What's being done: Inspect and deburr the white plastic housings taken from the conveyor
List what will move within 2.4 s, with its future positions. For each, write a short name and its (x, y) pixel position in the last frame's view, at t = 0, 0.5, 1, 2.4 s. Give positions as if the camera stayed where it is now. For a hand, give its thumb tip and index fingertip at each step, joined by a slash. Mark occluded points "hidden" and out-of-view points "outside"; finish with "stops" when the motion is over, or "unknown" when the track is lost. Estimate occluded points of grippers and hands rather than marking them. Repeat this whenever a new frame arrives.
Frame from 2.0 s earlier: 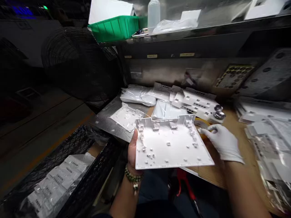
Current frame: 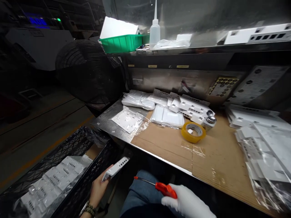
white plastic housing: (116, 168) (125, 169) (135, 169) hidden
red air blow gun: (165, 190) (167, 191) (179, 197) (179, 197)
right hand: (163, 204)/(168, 203) (166, 206)/(169, 201) (175, 187)/(167, 170) unknown

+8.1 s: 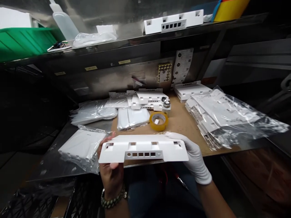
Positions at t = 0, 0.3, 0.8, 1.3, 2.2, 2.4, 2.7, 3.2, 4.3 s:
white plastic housing: (144, 149) (151, 150) (158, 145) (154, 145) (152, 145) (150, 144) (158, 146) (163, 146) (120, 145)
small white wiping pad: (157, 122) (157, 122) (157, 122) (157, 122) (157, 122) (157, 122) (157, 122) (157, 122) (167, 102)
left hand: (113, 163)/(109, 139) (123, 165)/(112, 140) (125, 151)/(133, 148) (123, 164)/(125, 148) (119, 146)/(128, 143) (124, 141)/(125, 136) (128, 157)/(131, 155) (99, 151)/(121, 137) (94, 147)/(106, 133)
right hand: (172, 146)/(170, 137) (177, 144)/(174, 136) (186, 148)/(188, 137) (187, 146)/(178, 139) (186, 145)/(177, 138) (180, 149)/(175, 141) (181, 148)/(179, 138) (184, 148)/(183, 142) (167, 102)/(169, 102)

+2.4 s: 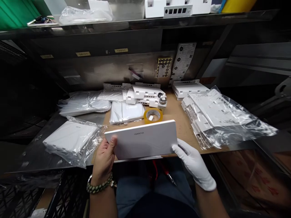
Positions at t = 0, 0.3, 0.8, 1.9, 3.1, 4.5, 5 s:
white plastic housing: (141, 140) (149, 143) (154, 143) (109, 140) (119, 133) (119, 141) (126, 153)
small white wiping pad: (151, 117) (151, 117) (151, 117) (163, 99) (114, 166) (158, 124) (152, 112)
left hand: (113, 136)/(116, 131) (116, 153)/(119, 150) (83, 146)/(110, 131) (79, 141)/(94, 127) (91, 132)/(110, 118) (80, 144)/(99, 129) (91, 149)/(103, 135)
right hand: (172, 146)/(167, 138) (172, 145)/(171, 136) (175, 146)/(176, 140) (163, 98)/(165, 99) (121, 169)/(111, 169) (161, 127)/(158, 124) (152, 114)/(150, 111)

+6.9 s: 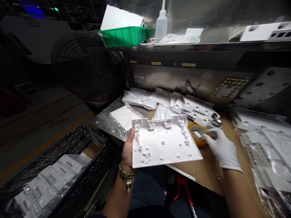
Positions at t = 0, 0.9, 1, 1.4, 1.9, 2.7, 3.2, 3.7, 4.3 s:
white plastic housing: (165, 142) (114, 182) (109, 181) (115, 167) (117, 164) (115, 165) (113, 168) (135, 171) (226, 162)
red air blow gun: (183, 183) (169, 189) (168, 189) (161, 192) (162, 195) (167, 200) (170, 197) (196, 196) (196, 196)
left hand: (135, 128)/(153, 124) (100, 161)/(111, 160) (95, 170)/(104, 171) (110, 174)/(108, 169) (114, 168)/(115, 167) (109, 170)/(111, 170) (111, 178)/(111, 173) (123, 162)/(123, 150) (171, 125)/(173, 120)

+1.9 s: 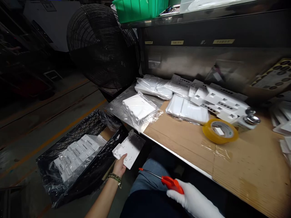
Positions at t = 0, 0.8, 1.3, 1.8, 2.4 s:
white plastic housing: (129, 149) (127, 149) (125, 152) (146, 158) (258, 167)
red air blow gun: (172, 184) (178, 190) (181, 189) (214, 196) (214, 196)
left hand: (126, 152)/(127, 151) (122, 153)/(123, 153) (124, 160)/(124, 155) (135, 148)/(135, 137) (188, 118)/(191, 112)
right hand: (169, 187)/(173, 187) (174, 202)/(176, 200) (177, 196)/(179, 197) (195, 184)/(188, 171) outside

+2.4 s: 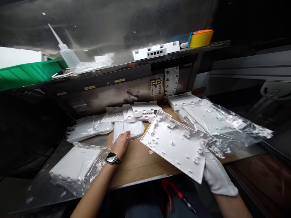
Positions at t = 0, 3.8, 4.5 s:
white plastic housing: (175, 145) (217, 121) (206, 119)
clear plastic bag: (129, 130) (226, 127) (213, 124)
right hand: (198, 142)/(189, 139) (213, 133)/(200, 120) (225, 157)/(223, 147)

